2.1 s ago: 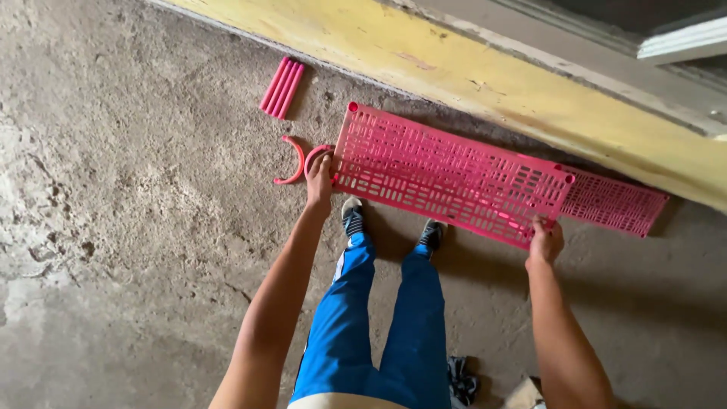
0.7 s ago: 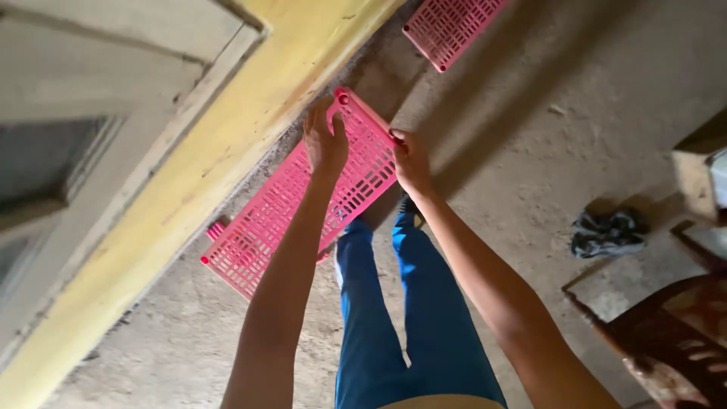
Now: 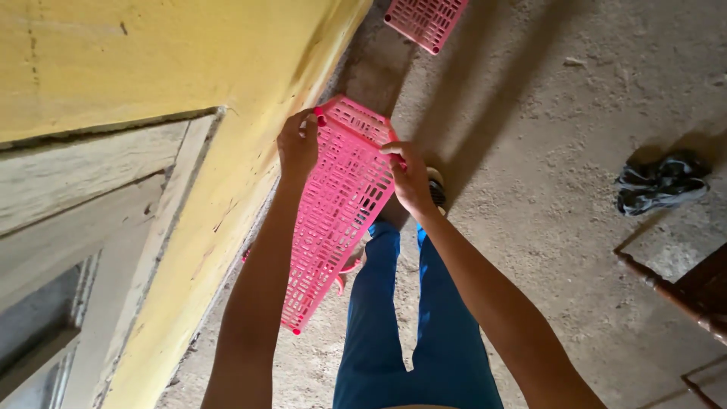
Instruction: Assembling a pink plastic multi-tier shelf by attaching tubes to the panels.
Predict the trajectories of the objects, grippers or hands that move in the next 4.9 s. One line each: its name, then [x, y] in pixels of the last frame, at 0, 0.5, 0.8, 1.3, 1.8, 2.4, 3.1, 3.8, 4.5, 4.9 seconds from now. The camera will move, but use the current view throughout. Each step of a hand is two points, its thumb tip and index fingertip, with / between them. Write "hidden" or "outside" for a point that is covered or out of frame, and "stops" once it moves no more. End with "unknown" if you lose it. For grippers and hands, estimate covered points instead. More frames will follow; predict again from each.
pink perforated shelf panel: [326, 210] [328, 207] [335, 204] [353, 198] [348, 181] [340, 186] [333, 207] [323, 216] [320, 220] [318, 218]
left hand: [312, 116]/[314, 109] [316, 107]/[318, 105] [315, 105]/[318, 101] [358, 96]/[358, 80] [425, 108]/[405, 123] [415, 110]/[400, 124] [316, 100]/[319, 103] [290, 100]/[311, 112] [299, 95]/[318, 117] [291, 93]/[302, 113]
right hand: [392, 159]/[383, 150] [395, 155]/[387, 144] [411, 150]/[414, 137] [404, 161]/[419, 129] [410, 154]/[425, 125] [411, 143]/[421, 124] [351, 123]/[355, 125] [337, 127]/[343, 128] [331, 127]/[338, 136] [333, 131]/[339, 137]

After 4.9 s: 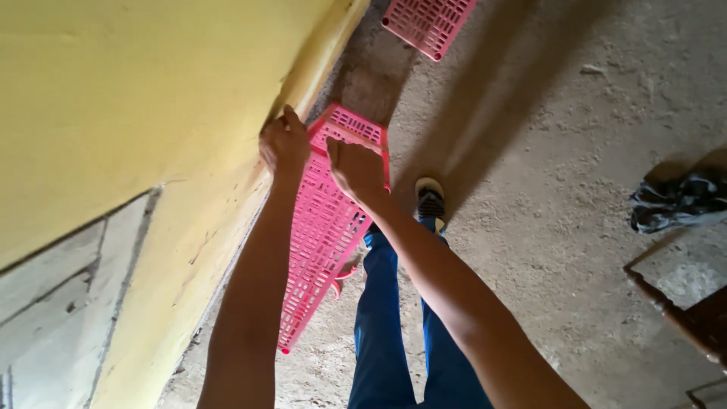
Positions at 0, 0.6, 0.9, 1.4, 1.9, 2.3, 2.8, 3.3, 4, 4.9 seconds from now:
pink perforated shelf panel: [315, 233] [271, 266] [287, 275] [246, 315] [230, 311] [236, 307] [239, 298] [240, 298] [239, 299] [204, 330]
left hand: [288, 105]/[300, 125] [282, 181]/[282, 179] [216, 281]/[208, 278] [208, 295]/[217, 283] [234, 333]/[246, 323] [274, 292]/[275, 288] [274, 283]/[273, 282] [273, 285]/[272, 284] [278, 284]/[278, 277] [214, 329]/[222, 325]
right hand: [331, 145]/[338, 149] [364, 160]/[379, 150] [286, 230]/[282, 206] [190, 274]/[215, 277] [185, 266]/[208, 262] [204, 324]/[216, 311] [225, 327]/[242, 313] [226, 323]/[243, 312] [223, 330]/[238, 321] [181, 307]/[183, 298]

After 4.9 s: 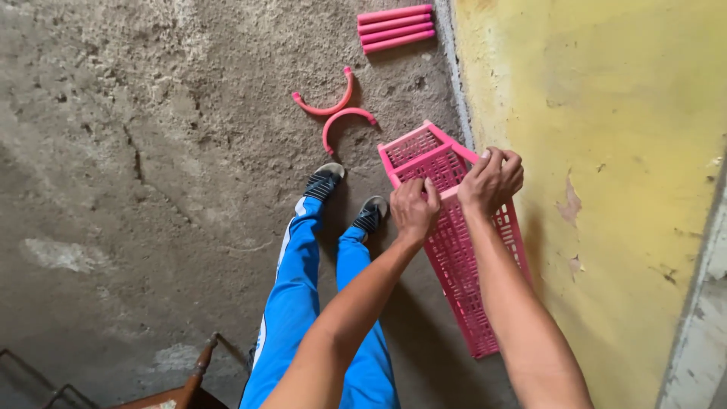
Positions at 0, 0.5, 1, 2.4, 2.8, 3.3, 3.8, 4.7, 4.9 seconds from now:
pink plastic tube: [399, 41] [399, 41] [399, 41] [406, 82] [406, 90] [443, 66] [494, 189] [519, 196] [519, 188]
left hand: [429, 179]/[426, 188] [432, 165]/[425, 161] [369, 97]/[365, 96] [359, 94]/[358, 100] [360, 101]/[357, 108] [397, 103]/[392, 108] [450, 174]/[447, 178] [466, 187]/[461, 195] [466, 183]/[461, 193]
right hand: [486, 152]/[489, 151] [469, 150]/[483, 152] [404, 92]/[405, 94] [390, 79]/[391, 90] [395, 89]/[398, 97] [432, 87]/[430, 99] [488, 198]/[487, 199] [511, 196]/[514, 196] [504, 183]/[525, 184]

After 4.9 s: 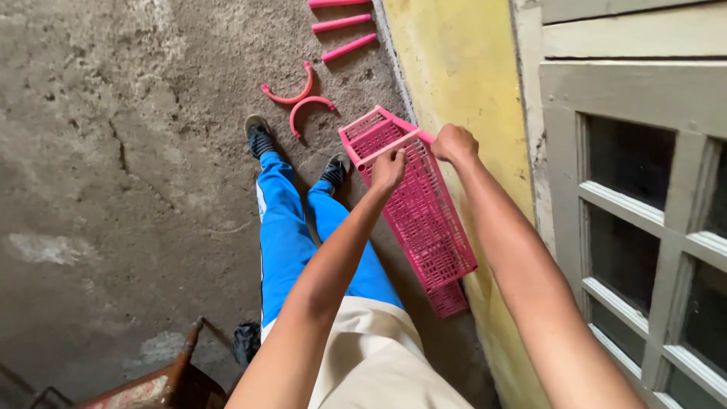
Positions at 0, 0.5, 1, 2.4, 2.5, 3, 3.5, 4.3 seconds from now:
pink plastic tube: [349, 47] [349, 47] [349, 47] [345, 87] [351, 100] [368, 180] [364, 181] [358, 173]
left hand: [402, 150]/[403, 161] [396, 142]/[396, 150] [356, 113]/[361, 121] [326, 121]/[335, 125] [326, 131]/[335, 136] [330, 148]/[339, 153] [321, 149]/[330, 155] [322, 145]/[331, 152]
right hand: [428, 144]/[445, 145] [424, 145]/[435, 145] [365, 92]/[370, 95] [341, 98]/[341, 108] [349, 112]/[352, 118] [375, 193]/[378, 188] [370, 191]/[373, 187] [357, 176]/[364, 172]

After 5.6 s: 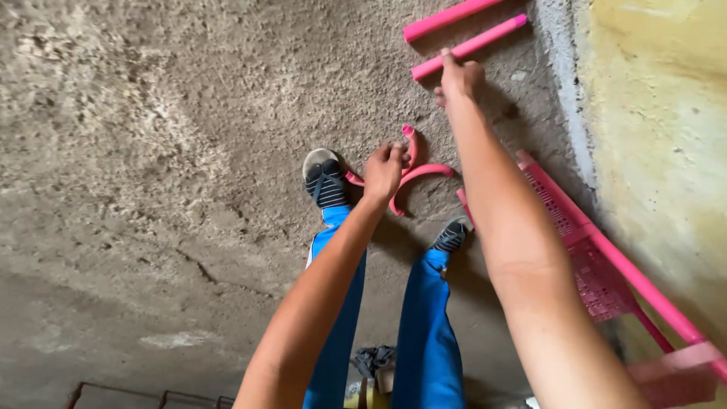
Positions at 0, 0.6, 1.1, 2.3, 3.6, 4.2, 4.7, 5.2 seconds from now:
pink plastic tube: [469, 48] [449, 153] outside outside outside outside stops
left hand: [399, 146]/[406, 153] [372, 195]/[384, 198] outside outside outside outside outside outside
right hand: [445, 50]/[446, 70] [441, 124]/[433, 143] outside outside outside outside outside outside

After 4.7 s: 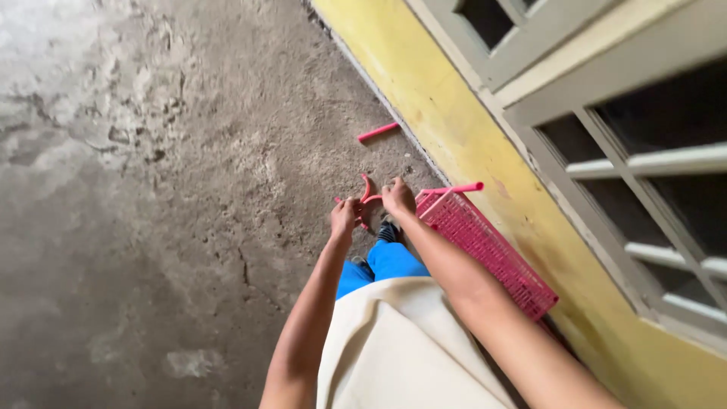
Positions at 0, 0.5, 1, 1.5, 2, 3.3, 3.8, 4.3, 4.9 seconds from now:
pink plastic tube: [378, 132] [378, 132] [378, 132] [381, 142] [349, 130] [508, 305] [567, 320] [584, 319] [587, 316]
left hand: [349, 197]/[358, 199] [332, 146]/[340, 148] [343, 145]/[346, 151] [348, 166]/[353, 170] [325, 151]/[332, 155] [465, 280]/[465, 286] [536, 315]/[535, 318] [550, 317]/[549, 322] [551, 320]/[548, 325]
right hand: [383, 185]/[392, 178] [368, 140]/[370, 144] [365, 140]/[366, 142] [373, 145]/[372, 149] [345, 137]/[346, 142] [507, 316]/[503, 315] [566, 330]/[563, 331] [583, 327]/[580, 327] [582, 310]/[588, 314]

